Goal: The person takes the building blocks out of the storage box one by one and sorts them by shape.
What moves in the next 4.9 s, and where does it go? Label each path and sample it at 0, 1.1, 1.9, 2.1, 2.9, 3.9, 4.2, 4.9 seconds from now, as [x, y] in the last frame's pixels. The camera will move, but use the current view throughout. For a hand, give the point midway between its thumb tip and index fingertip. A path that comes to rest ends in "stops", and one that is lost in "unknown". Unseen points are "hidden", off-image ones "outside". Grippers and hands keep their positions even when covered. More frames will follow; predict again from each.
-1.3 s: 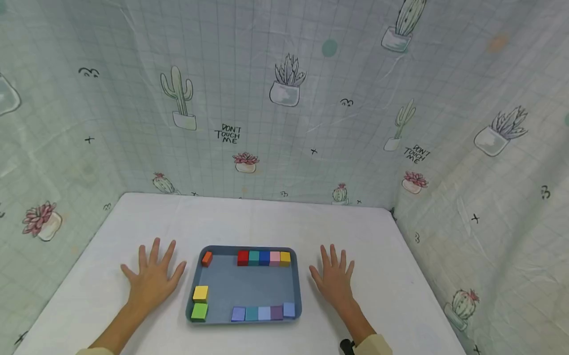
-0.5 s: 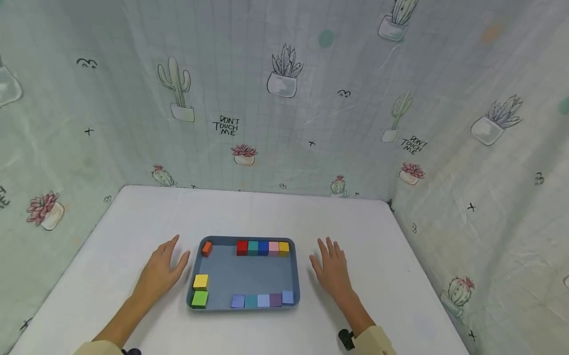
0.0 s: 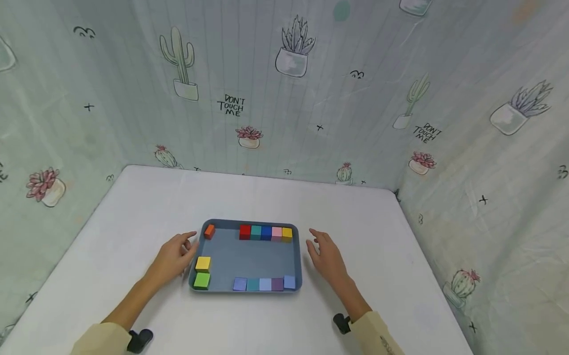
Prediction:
golden yellow cube block: [287, 234] [287, 234] [287, 236] [287, 236] [295, 226] [306, 226] [304, 232] [301, 226]
right hand: [307, 237] [293, 236] [287, 238] [288, 239] [297, 227] [307, 226] [307, 229] [302, 227]

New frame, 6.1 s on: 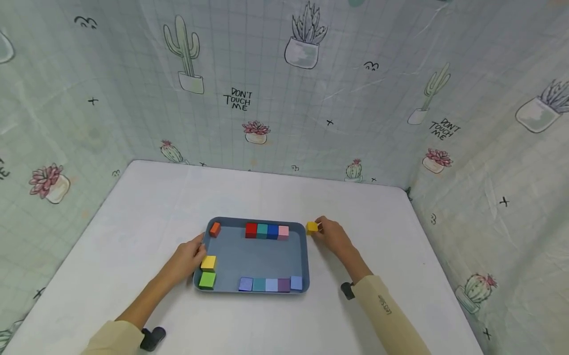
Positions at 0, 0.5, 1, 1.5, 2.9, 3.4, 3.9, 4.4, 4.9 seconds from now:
right hand: [314, 230] [308, 224] [295, 228] [287, 233] stops

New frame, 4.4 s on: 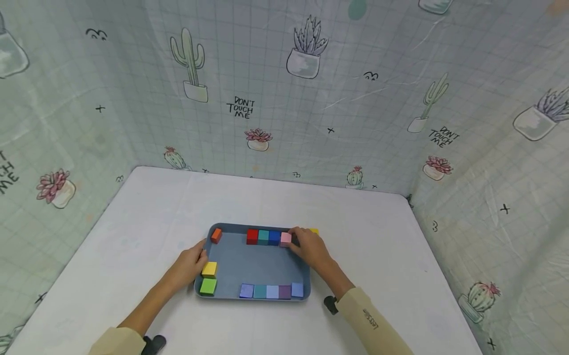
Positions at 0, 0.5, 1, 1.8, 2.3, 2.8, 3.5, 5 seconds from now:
pink cube block: [285, 239] [287, 239] [288, 237] [290, 237] [293, 235] [295, 234] [299, 233] [316, 229]
right hand: [288, 240] [288, 240] [290, 239] [292, 237] [294, 236] [296, 235] [300, 234] [318, 230]

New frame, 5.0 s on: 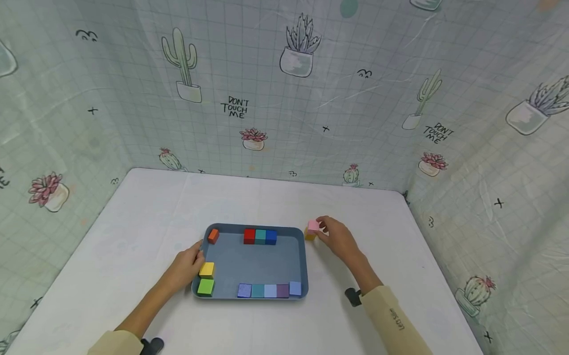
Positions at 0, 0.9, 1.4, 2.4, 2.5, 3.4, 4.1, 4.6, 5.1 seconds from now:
pink cube block: [313, 228] [320, 229] [323, 229] [322, 234] stops
right hand: [314, 228] [320, 230] [323, 231] [322, 234] [322, 234] [312, 229] [286, 237] [275, 242] [273, 242]

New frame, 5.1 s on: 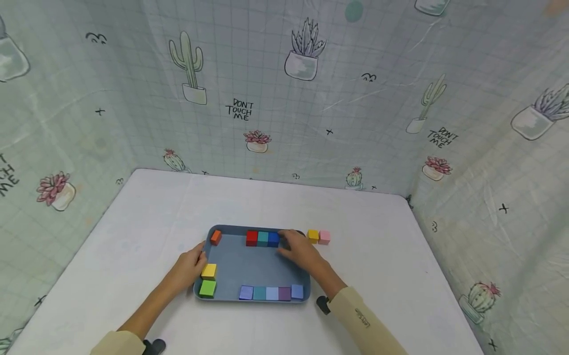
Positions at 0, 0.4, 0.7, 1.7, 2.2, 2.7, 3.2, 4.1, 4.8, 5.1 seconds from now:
dark blue cube block: [273, 240] [273, 240] [273, 240] [274, 241] [276, 243] [276, 245] [277, 244] [284, 241] [289, 237] [294, 236]
right hand: [276, 243] [275, 243] [275, 243] [275, 243] [277, 245] [278, 247] [278, 247] [285, 242] [291, 238] [297, 237]

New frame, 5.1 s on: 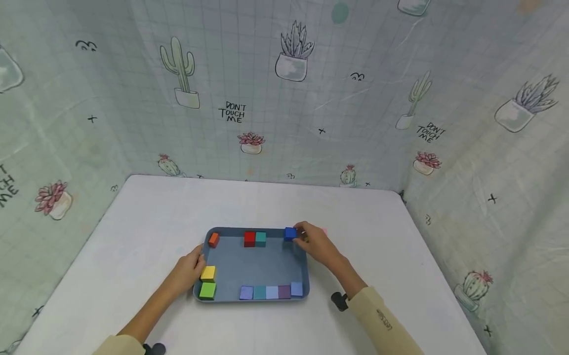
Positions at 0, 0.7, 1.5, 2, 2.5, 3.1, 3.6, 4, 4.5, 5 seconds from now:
dark blue cube block: [290, 234] [307, 228] [317, 225] [324, 224] [332, 225] [333, 232] stops
right hand: [293, 235] [309, 230] [320, 226] [326, 225] [335, 226] [336, 232] [334, 234] [334, 234] [335, 233] [327, 231]

